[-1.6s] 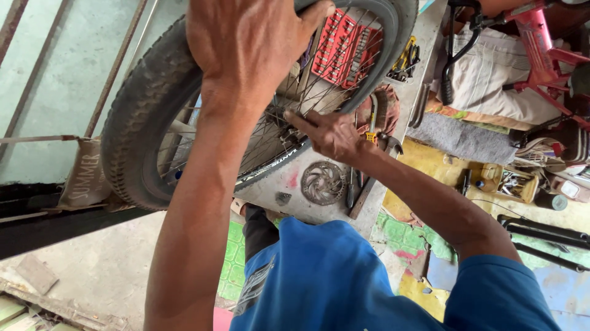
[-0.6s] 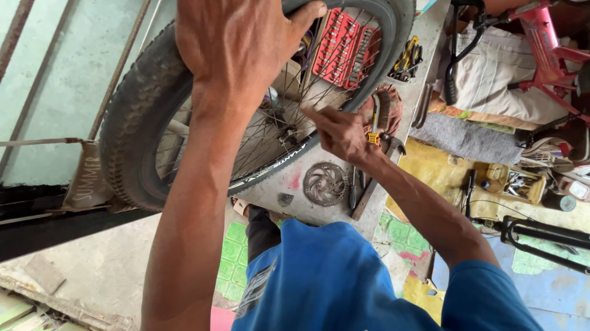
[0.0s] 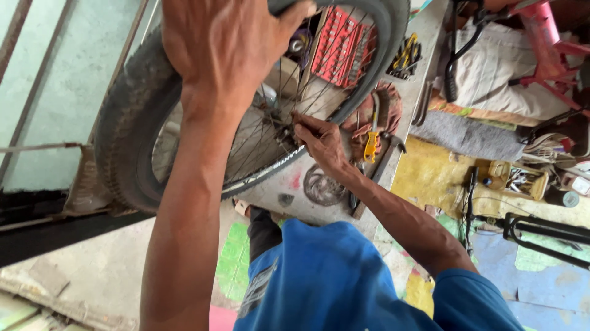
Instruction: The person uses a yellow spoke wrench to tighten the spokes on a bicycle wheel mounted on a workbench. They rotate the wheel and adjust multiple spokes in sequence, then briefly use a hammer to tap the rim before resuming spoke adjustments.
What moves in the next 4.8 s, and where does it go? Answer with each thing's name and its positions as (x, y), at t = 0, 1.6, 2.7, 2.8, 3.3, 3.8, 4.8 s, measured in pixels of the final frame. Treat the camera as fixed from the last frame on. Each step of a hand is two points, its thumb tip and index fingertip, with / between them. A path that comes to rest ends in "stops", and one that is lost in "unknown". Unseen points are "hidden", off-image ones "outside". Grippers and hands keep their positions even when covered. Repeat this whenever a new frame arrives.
black bicycle wheel with knobby tire: (255, 101) (259, 103) (264, 105) (272, 110) (287, 140) (285, 123) (261, 102)
small brownish piece of sandpaper: (295, 117) (297, 111) (305, 126) (331, 117) hidden hidden (314, 107)
left hand: (304, 8)/outside (301, 12)/outside (335, 24)/outside (340, 46)/outside (338, 131)/(297, 94) (353, 87)/(301, 42) (315, 23)/outside
right hand: (298, 123)/(294, 112) (308, 127)/(293, 115) (323, 135)/(309, 124) (337, 136)/(329, 125) (339, 171)/(338, 164) (336, 151)/(331, 146) (326, 120)/(316, 102)

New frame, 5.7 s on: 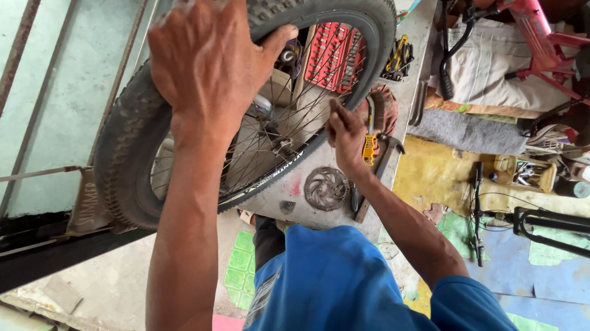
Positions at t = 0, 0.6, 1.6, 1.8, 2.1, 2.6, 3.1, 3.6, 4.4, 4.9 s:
small brownish piece of sandpaper: (333, 105) (305, 121) (302, 115) (296, 122) (294, 116) (293, 129) (295, 127) (291, 128) (284, 132) (300, 117)
left hand: (286, 31)/outside (289, 31)/outside (283, 27)/outside (283, 24)/outside (291, 26)/outside (295, 29)/(247, 0) (288, 27)/(241, 4) (295, 27)/(246, 8) (297, 28)/(250, 2) (290, 32)/(241, 5)
right hand: (331, 115)/(326, 112) (313, 125)/(311, 123) (308, 127)/(296, 121) (310, 128)/(295, 116) (302, 125)/(296, 115) (296, 136)/(292, 126) (307, 139)/(292, 126) (311, 140)/(291, 129) (306, 139)/(285, 128) (310, 135)/(296, 121)

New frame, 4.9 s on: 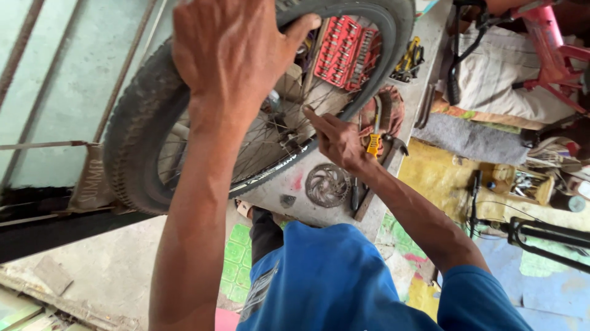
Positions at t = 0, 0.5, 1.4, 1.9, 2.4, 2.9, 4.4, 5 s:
small brownish piece of sandpaper: (307, 110) (306, 116) (302, 119) (308, 106) (309, 104) (324, 97) (308, 113) (292, 125)
right hand: (316, 130)/(304, 115) (320, 123)/(305, 112) (320, 125)/(303, 110) (322, 122)/(308, 105) (321, 119)/(309, 103) (332, 115)/(318, 101) (307, 129)/(309, 111) (288, 147)/(291, 130)

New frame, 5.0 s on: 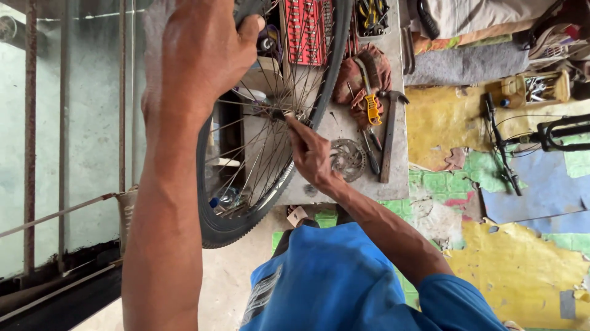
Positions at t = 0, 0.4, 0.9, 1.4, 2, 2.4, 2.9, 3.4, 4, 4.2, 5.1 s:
black bicycle wheel with knobby tire: (258, 109) (258, 108) (261, 109) (261, 107) (261, 102) (261, 101) (266, 99) (259, 100) (256, 102) (255, 100) (251, 103)
small brownish piece of sandpaper: (289, 117) (282, 125) (236, 142) (227, 144) (246, 142) (237, 145) (242, 139) (247, 133) (284, 116) (271, 130) (287, 106)
left hand: (257, 23)/outside (246, 23)/(229, 0) (257, 20)/outside (258, 19)/outside (270, 21)/outside (266, 23)/outside (271, 18)/outside (262, 21)/outside (269, 13)/outside (267, 16)/outside (261, 21)/outside
right hand: (292, 139)/(289, 122) (282, 148)/(274, 130) (261, 159)/(251, 142) (251, 165)/(235, 145) (269, 157)/(251, 137) (256, 158)/(241, 143) (257, 156)/(240, 143) (263, 149)/(254, 134) (293, 133)/(282, 119) (282, 144)/(270, 132) (288, 115)/(284, 102)

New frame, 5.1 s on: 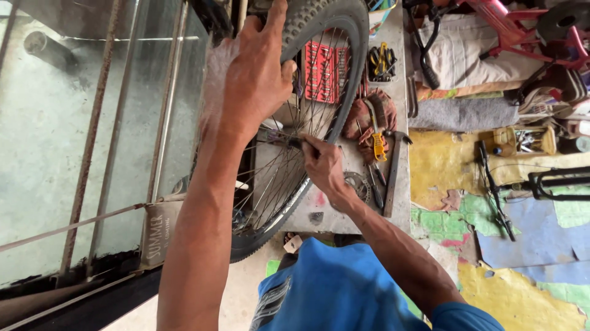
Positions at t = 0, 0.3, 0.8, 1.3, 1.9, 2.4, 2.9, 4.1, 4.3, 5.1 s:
black bicycle wheel with knobby tire: (276, 131) (276, 131) (277, 131) (279, 129) (281, 127) (281, 125) (279, 124) (286, 125) (291, 125) (292, 124)
small brownish piece of sandpaper: (302, 137) (303, 136) (289, 109) (291, 94) (294, 96) (296, 127) (294, 128) (297, 131) (305, 135) (302, 134)
left hand: (292, 63)/outside (291, 62)/outside (297, 61)/outside (301, 63)/(280, 3) (309, 38)/outside (312, 40)/outside (309, 35)/outside (321, 41)/outside (331, 41)/outside (330, 37)/outside
right hand: (302, 145)/(299, 133) (305, 144)/(302, 133) (299, 116)/(293, 104) (300, 104)/(291, 98) (315, 114)/(294, 99) (315, 131)/(293, 126) (314, 128)/(290, 129) (316, 143)/(300, 133) (311, 145)/(304, 133) (284, 145)/(274, 139)

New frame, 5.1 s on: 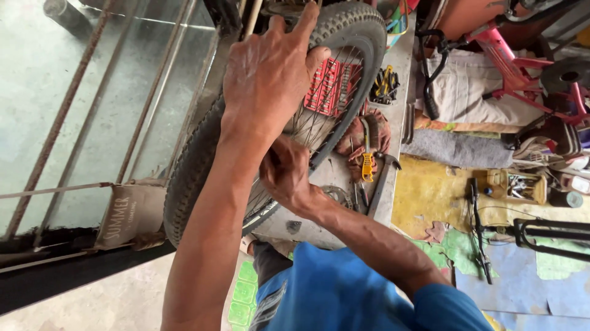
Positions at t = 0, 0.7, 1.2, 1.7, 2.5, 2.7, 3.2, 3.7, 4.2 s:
small brownish piece of sandpaper: (289, 140) (286, 138) (284, 138) (281, 135) (279, 132) (279, 131) (269, 128) (290, 145) (294, 144)
left hand: (326, 50)/outside (311, 42)/outside (315, 47)/outside (319, 47)/outside (323, 42)/outside (310, 41)/outside (308, 43)/(291, 0) (304, 41)/(286, 1) (310, 42)/(286, 13)
right hand: (268, 148)/(258, 141) (281, 155)/(282, 131) (286, 144)/(280, 132) (283, 139)/(274, 136) (263, 145)/(258, 139) (280, 149)/(277, 130) (267, 147)/(260, 126) (297, 156)/(295, 139) (297, 151)/(292, 138)

